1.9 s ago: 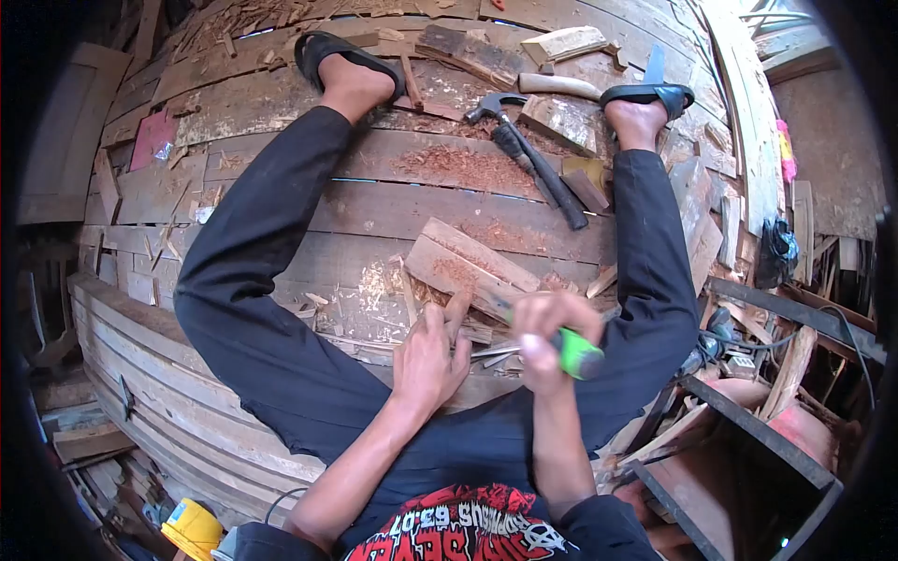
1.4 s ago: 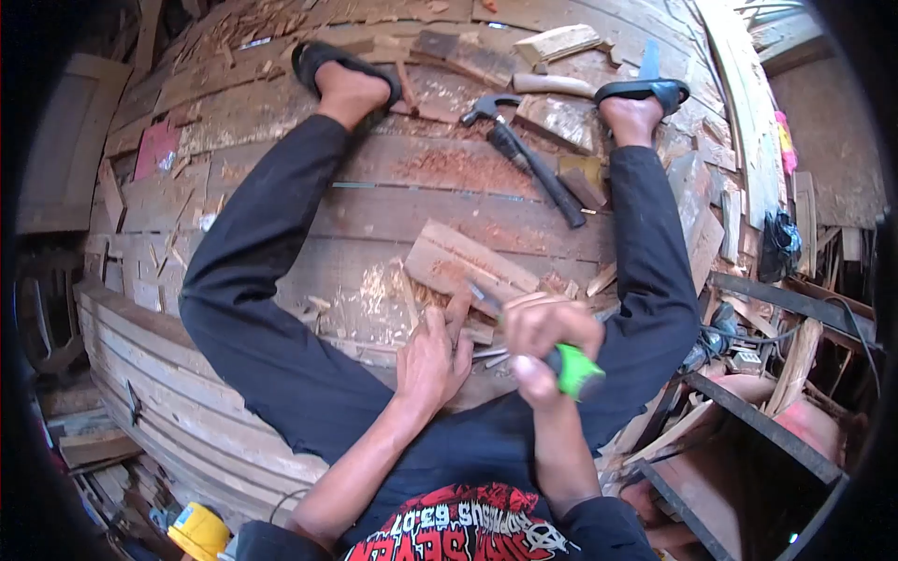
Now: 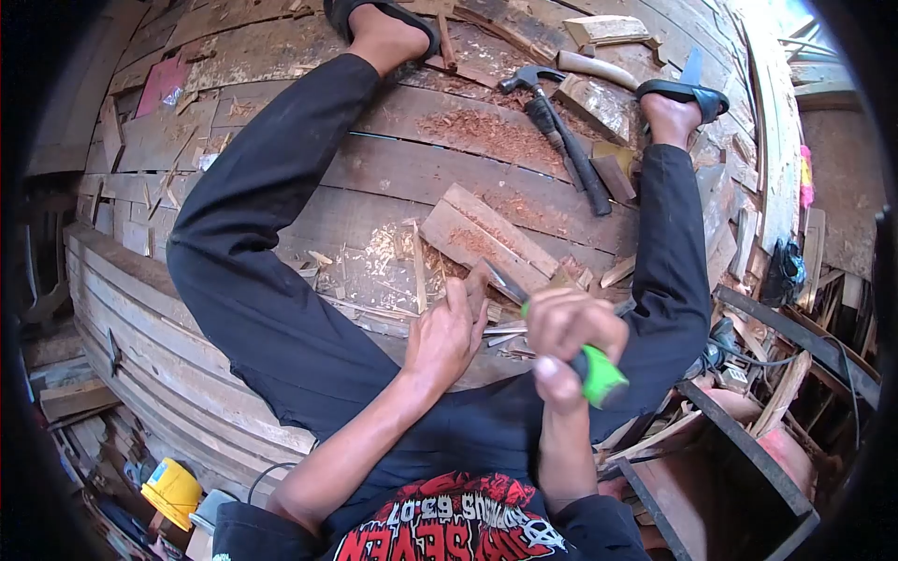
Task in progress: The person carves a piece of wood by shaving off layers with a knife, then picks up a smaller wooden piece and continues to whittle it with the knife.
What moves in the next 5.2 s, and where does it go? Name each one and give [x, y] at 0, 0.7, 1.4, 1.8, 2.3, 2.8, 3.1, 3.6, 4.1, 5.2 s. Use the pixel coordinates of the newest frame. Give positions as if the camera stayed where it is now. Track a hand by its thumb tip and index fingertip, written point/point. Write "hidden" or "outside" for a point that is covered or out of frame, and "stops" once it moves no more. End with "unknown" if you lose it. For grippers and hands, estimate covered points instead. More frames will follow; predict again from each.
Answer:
green-handled chisel knife: [554, 332] [574, 343] [535, 342] [514, 326] [514, 314] [573, 344] [545, 331] [573, 336] [556, 329] [567, 292]
small reddish wooden peg: [474, 290] [477, 285] [477, 284] [475, 295] [471, 283] [474, 280] [477, 279] [477, 277] [476, 277] [449, 293]
left hand: [483, 306]/[458, 297] [485, 305]/[459, 300] [487, 303]/[463, 296] [481, 307]/[463, 295] [483, 303]/[466, 265] [486, 304]/[472, 267] [481, 304]/[473, 279] [487, 299]/[468, 290] [482, 308]/[469, 288] [466, 320]/[456, 275]
right hand: [525, 351]/[553, 351] [576, 392]/[602, 385] [518, 383]/[556, 378] [494, 349]/[526, 354] [487, 318]/[520, 330] [583, 418]/[615, 403] [538, 368]/[570, 369] [578, 396]/[607, 384] [553, 383]/[585, 378] [618, 246]/[610, 262]

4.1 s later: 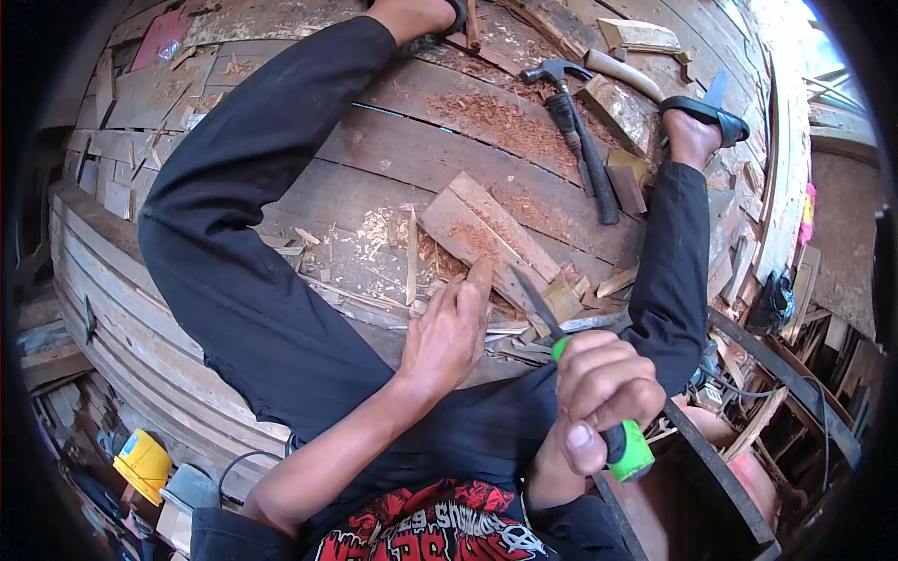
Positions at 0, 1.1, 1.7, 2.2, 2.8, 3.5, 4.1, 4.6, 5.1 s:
green-handled chisel knife: [577, 367] [572, 307] [586, 309] [620, 319] [611, 369] [587, 356] [583, 327] [578, 338] [593, 328]
small reddish wooden peg: [478, 280] [450, 297] [448, 316] [458, 307] [474, 293] [468, 289] [469, 288] [473, 287] [478, 283]
left hand: [481, 315]/[470, 292] [466, 330]/[458, 277] [454, 275]/[471, 292] [464, 275]/[486, 294] [476, 271]/[493, 288] [477, 265]/[489, 275] stops
right hand: [570, 427]/[599, 419] [631, 266]/[619, 281] [629, 265]/[619, 275] [639, 297]/[630, 315] [591, 404]/[597, 390] [567, 383]/[579, 375] [575, 349]/[586, 349] [572, 375]/[584, 367] [613, 369]/[616, 362]

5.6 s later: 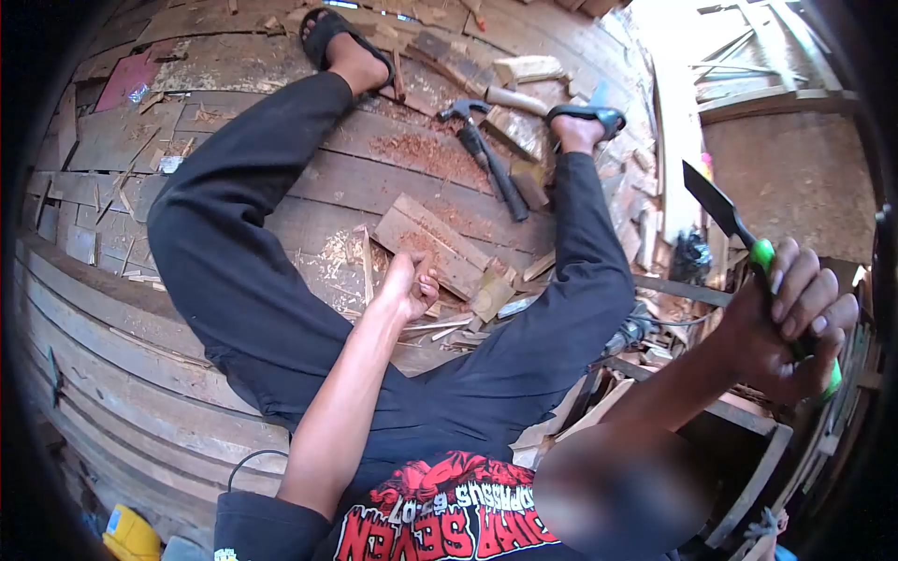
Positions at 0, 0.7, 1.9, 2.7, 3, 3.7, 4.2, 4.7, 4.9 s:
green-handled chisel knife: [768, 269] [506, 273] [495, 246] [487, 248] [503, 258] [523, 241] [510, 237] [482, 248] [498, 249]
right hand: [832, 342]/[817, 334] [668, 242]/[582, 254] [496, 264]/[508, 269] [486, 272]/[498, 269] [502, 292]/[513, 284] [563, 286]/[566, 277] [538, 269]/[544, 267] [480, 263]/[497, 265] [503, 268]/[520, 273]

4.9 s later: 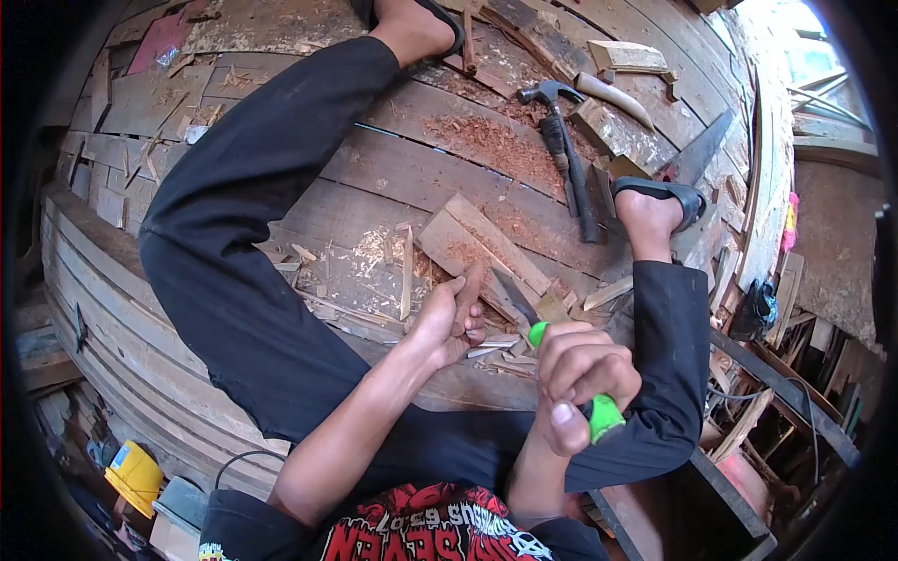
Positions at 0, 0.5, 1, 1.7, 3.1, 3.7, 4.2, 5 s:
green-handled chisel knife: [554, 353] [543, 332] [576, 349] [588, 356] [555, 363] [566, 371] [529, 348] [541, 358]
left hand: [464, 278]/[480, 287] [466, 280]/[485, 275] [465, 279]/[479, 282] [435, 251]/[473, 280] [432, 246]/[473, 287] [428, 249]/[471, 288] [429, 244]/[475, 275] [439, 246]/[481, 286]
right hand: [551, 394]/[574, 387] [531, 361]/[552, 361] [582, 390]/[600, 385] [608, 416]/[618, 403] [537, 419]/[566, 406] [542, 411]/[573, 404] [500, 347]/[530, 355] [523, 381]/[548, 379]

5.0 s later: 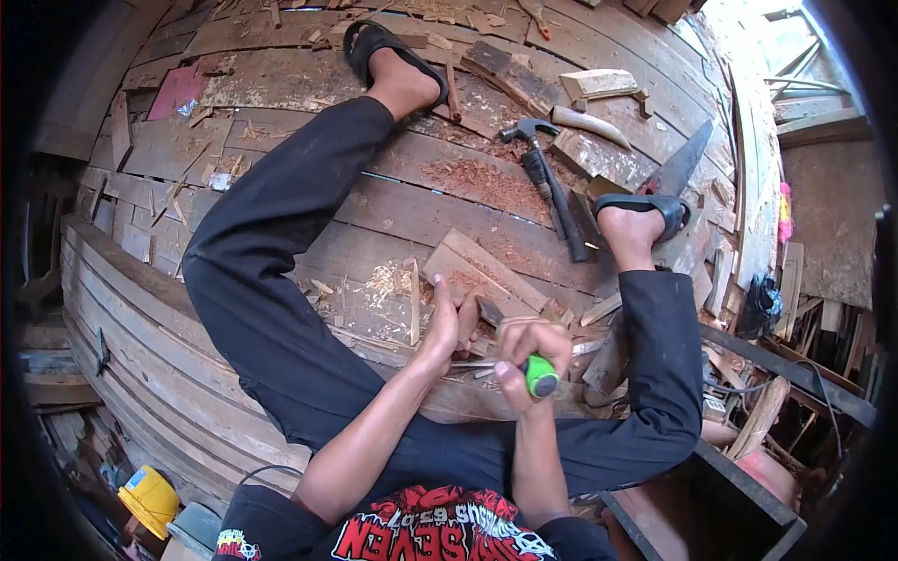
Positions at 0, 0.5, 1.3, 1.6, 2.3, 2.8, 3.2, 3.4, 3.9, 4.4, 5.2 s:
green-handled chisel knife: [516, 345] [530, 348] [568, 360] [535, 336] [544, 341] [526, 337] [499, 329] [530, 329] [548, 340] [510, 339] [502, 332]
left hand: [437, 271]/[478, 306] [435, 273]/[477, 306] [463, 304]/[478, 320] [464, 303]/[475, 316] [466, 301]/[477, 325] [468, 300]/[483, 324] [467, 301]/[482, 323] [465, 307]/[477, 322] [465, 303]/[479, 323] [468, 300]/[482, 319] [474, 298]/[486, 320]
right hand: [501, 363]/[526, 365] [514, 362]/[535, 366] [572, 396]/[591, 390] [539, 358]/[558, 360] [537, 364]/[559, 362] [507, 357]/[530, 357] [489, 347]/[514, 347] [533, 356]/[551, 353] [557, 385]/[578, 377] [499, 361]/[523, 362] [478, 345]/[506, 345]

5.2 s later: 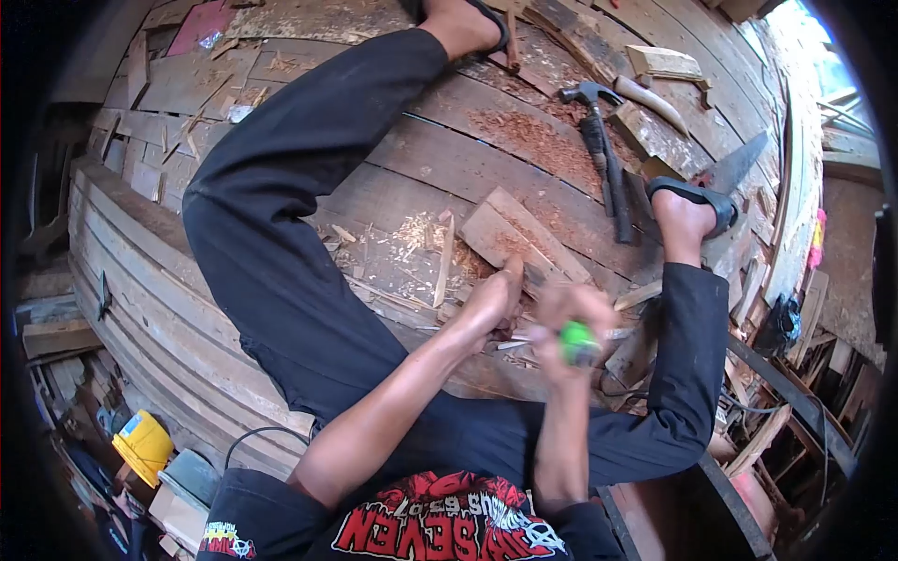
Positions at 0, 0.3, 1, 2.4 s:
green-handled chisel knife: [558, 316] [591, 329] [641, 341] [630, 317]
right hand: [530, 328]/[559, 331] [590, 359]/[610, 353] [669, 388]/[677, 380] [644, 341]/[650, 347]

